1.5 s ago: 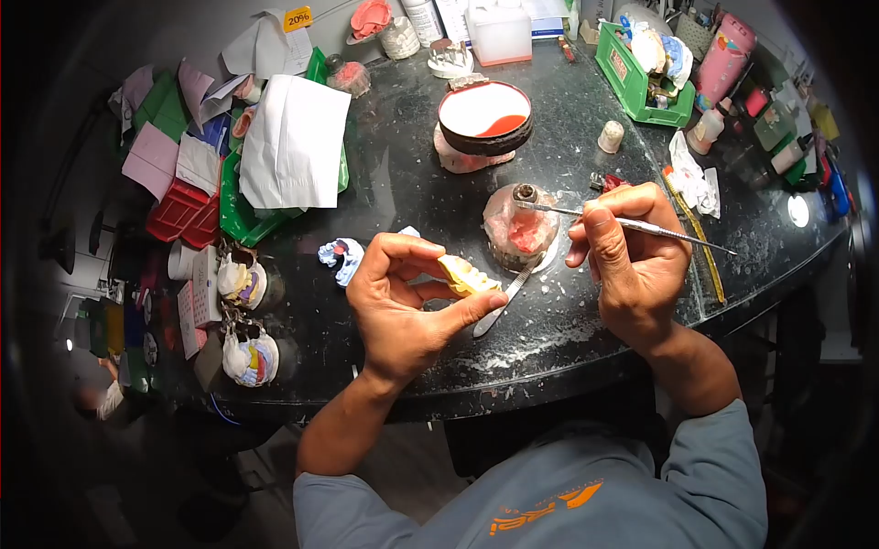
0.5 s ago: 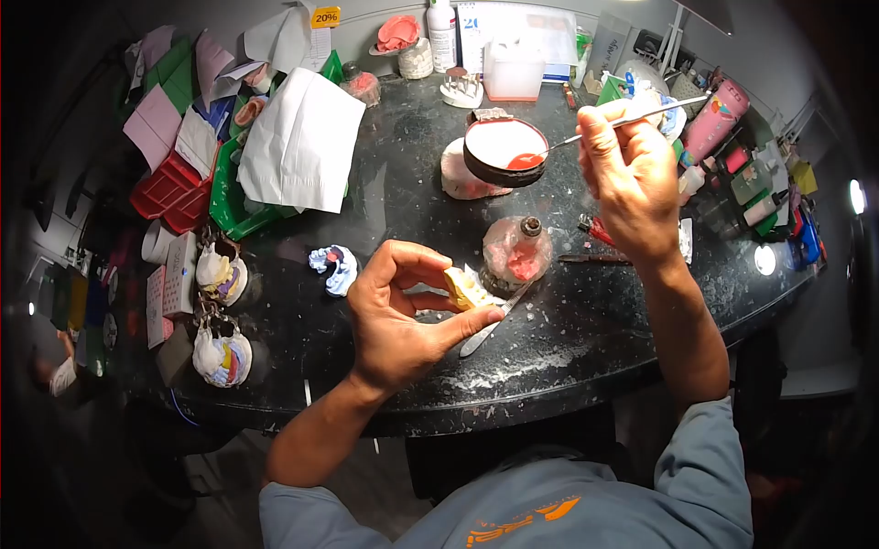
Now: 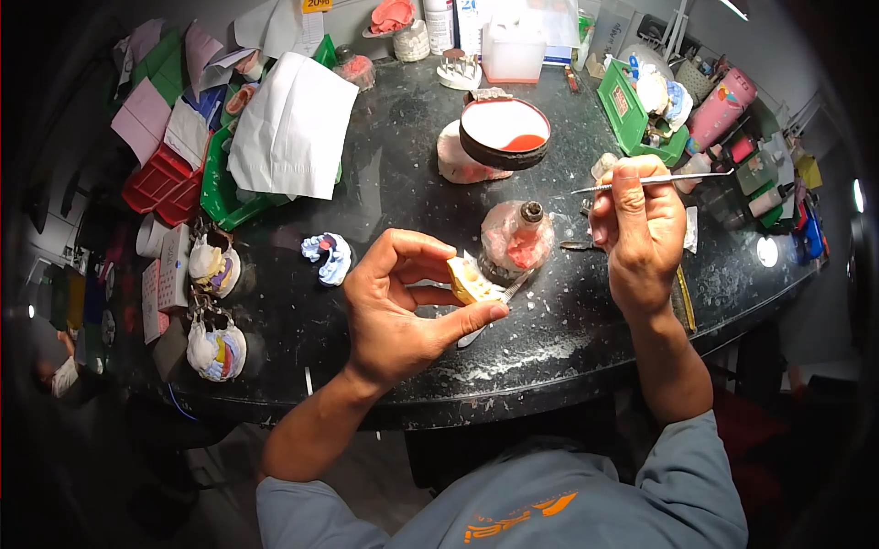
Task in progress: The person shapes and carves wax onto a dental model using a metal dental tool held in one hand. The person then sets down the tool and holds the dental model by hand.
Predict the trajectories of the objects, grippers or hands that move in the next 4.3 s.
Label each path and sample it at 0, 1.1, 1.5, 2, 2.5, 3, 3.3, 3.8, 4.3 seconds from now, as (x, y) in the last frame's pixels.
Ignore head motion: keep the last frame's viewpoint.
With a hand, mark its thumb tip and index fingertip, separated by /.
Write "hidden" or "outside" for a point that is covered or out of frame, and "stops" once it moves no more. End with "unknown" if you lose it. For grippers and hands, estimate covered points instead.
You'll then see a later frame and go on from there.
metal wax carving tool: (651, 180) (588, 249) (590, 249) (591, 251) (601, 258) (597, 257) (594, 252) (652, 239) (657, 235)
left hand: (488, 307)/(445, 254) (499, 324)/(460, 259) (503, 321)/(464, 262) (504, 320)/(464, 262) (501, 319)/(462, 260) (502, 319)/(461, 263) (503, 321)/(461, 264) (486, 302)/(472, 237) (468, 320)/(474, 258)
right hand: (625, 163)/(616, 181) (580, 244)/(566, 248) (578, 243)/(565, 246) (583, 243)/(570, 249) (588, 255)/(573, 254) (585, 255)/(572, 257) (585, 244)/(571, 251) (655, 227)/(637, 232) (690, 222)/(654, 227)

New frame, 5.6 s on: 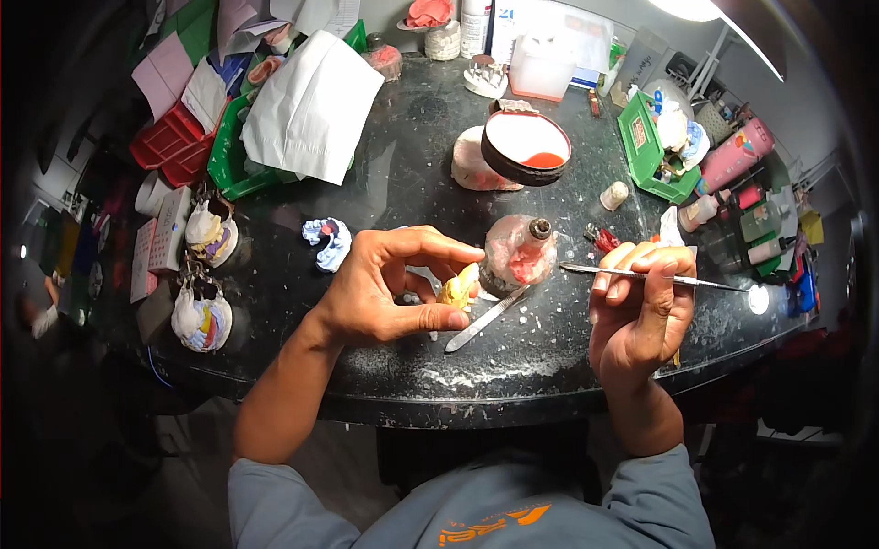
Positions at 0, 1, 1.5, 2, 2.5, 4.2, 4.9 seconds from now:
yellow dental model: (460, 287) (466, 289) (467, 287) (476, 298) (469, 293) hidden hidden
metal wax carving tool: (655, 277) (659, 278) (646, 266) (575, 356) (560, 372) (551, 377) (548, 376)
left hand: (459, 330)/(476, 256) (457, 317)/(473, 235) (459, 313)/(474, 235) (472, 324)/(479, 253) (464, 326)/(455, 265) unknown
right hand: (670, 265)/(646, 266) (666, 265)/(639, 267) (626, 251)/(621, 247) (538, 342)/(551, 329) (521, 358)/(535, 345) (514, 355)/(526, 346) (511, 357)/(522, 348)

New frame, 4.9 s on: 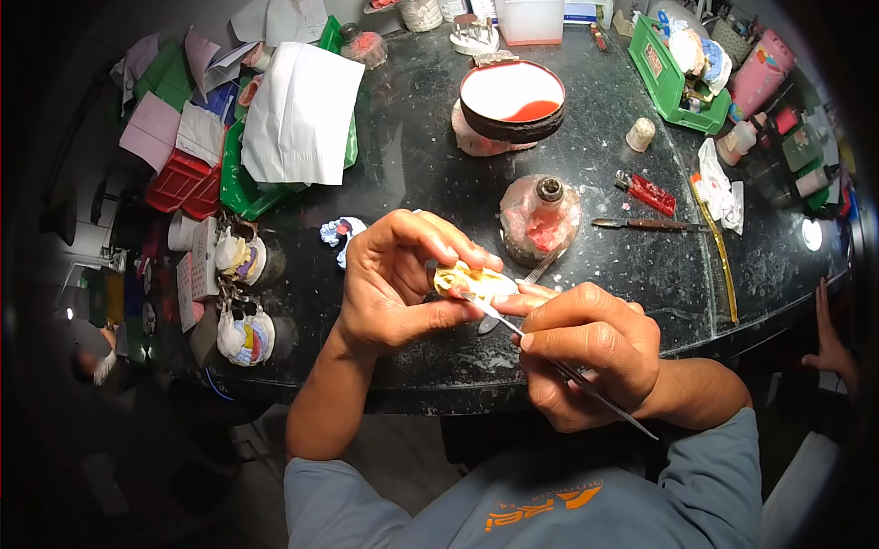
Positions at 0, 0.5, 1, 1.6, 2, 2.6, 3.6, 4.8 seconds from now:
yellow dental model: hidden (474, 284) (473, 284) (467, 278) (467, 277) (463, 273) (465, 269) (465, 246)
metal wax carving tool: (566, 366) (566, 368) (566, 367) (588, 352) (594, 340) (596, 327) (622, 293) (643, 236)
right hand: (526, 346)/(530, 339) (532, 344)/(531, 342) (529, 345)/(531, 342) (545, 329)/(549, 316) (554, 312)/(552, 304) (555, 304)/(559, 290) (577, 268)/(587, 253) (605, 216)/(618, 196)

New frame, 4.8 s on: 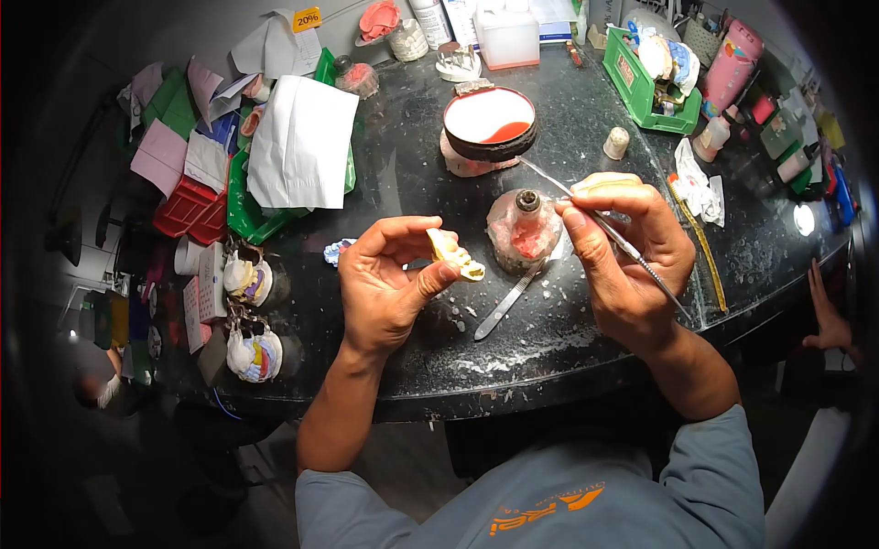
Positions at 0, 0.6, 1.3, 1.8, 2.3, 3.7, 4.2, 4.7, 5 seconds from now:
yellow dental model: (455, 255) (461, 258) (455, 261) (473, 272) stops
metal wax carving tool: (608, 231) (638, 156) (663, 158) (611, 253) (551, 320) (547, 349) stops
left hand: (455, 272)/(436, 221) (463, 274)/(441, 232) (464, 280)/(435, 236) (485, 301)/(438, 268) (487, 303)/(438, 287) (485, 308)/(440, 292) stops
right hand: (573, 217)/(582, 198) (577, 145)/(582, 140) (626, 141)/(618, 140) (564, 252)/(568, 241) (519, 311)/(528, 293) (511, 330)/(523, 326) (511, 329)/(522, 325) (526, 329)/(532, 323) (523, 327)/(530, 324)

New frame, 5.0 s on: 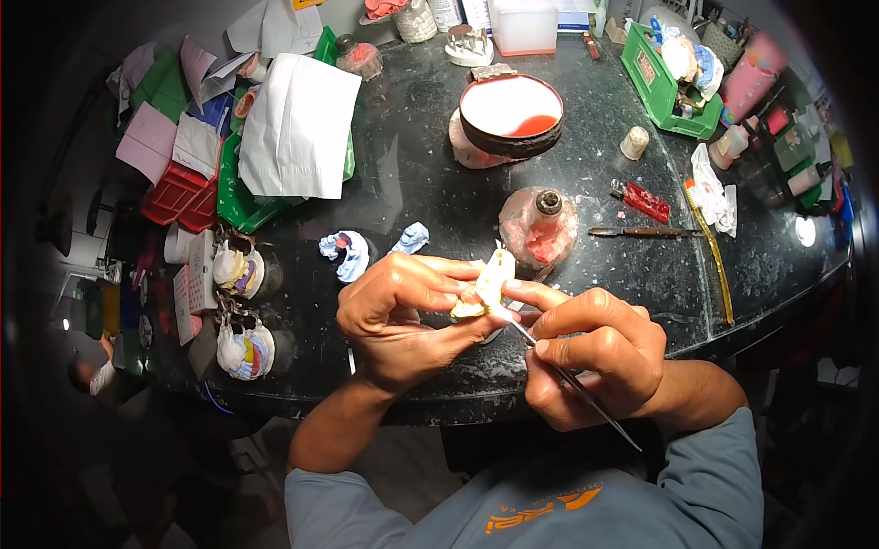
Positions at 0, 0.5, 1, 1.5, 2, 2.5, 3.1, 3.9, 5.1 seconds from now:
metal wax carving tool: (567, 373) (565, 373) (567, 370) (566, 370) (569, 371) (569, 369) (566, 372) (566, 372) (579, 349)
right hand: (540, 344)/(551, 345) (529, 349)/(543, 346) (532, 346)/(548, 345) (530, 349)/(544, 345) (532, 345)/(548, 346) (532, 346)/(548, 344) (529, 352)/(541, 346) (538, 344)/(548, 342) (544, 332)/(563, 325)

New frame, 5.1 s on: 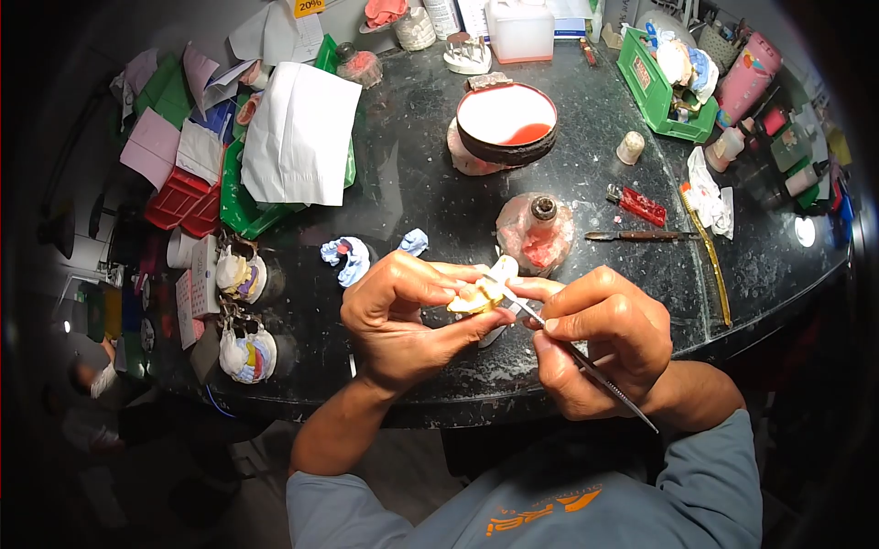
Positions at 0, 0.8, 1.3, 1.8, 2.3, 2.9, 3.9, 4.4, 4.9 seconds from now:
yellow dental model: (483, 287) (484, 282) (478, 273) (481, 271) (492, 279) (506, 297) hidden hidden (508, 297)
metal wax carving tool: (573, 350) (635, 267) (652, 201) (636, 89) (664, 236) (628, 275) stops
left hand: (500, 321)/(445, 297) (498, 308)/(451, 284) (486, 300)/(448, 266) (483, 297)/(463, 245) (486, 300)/(474, 240) (500, 318)/(496, 257) unknown
right hand: (539, 334)/(557, 327) (601, 237)/(612, 237) (620, 191)/(628, 172) (590, 85)/(595, 100) (650, 226)/(634, 228) (608, 274)/(599, 266) stops

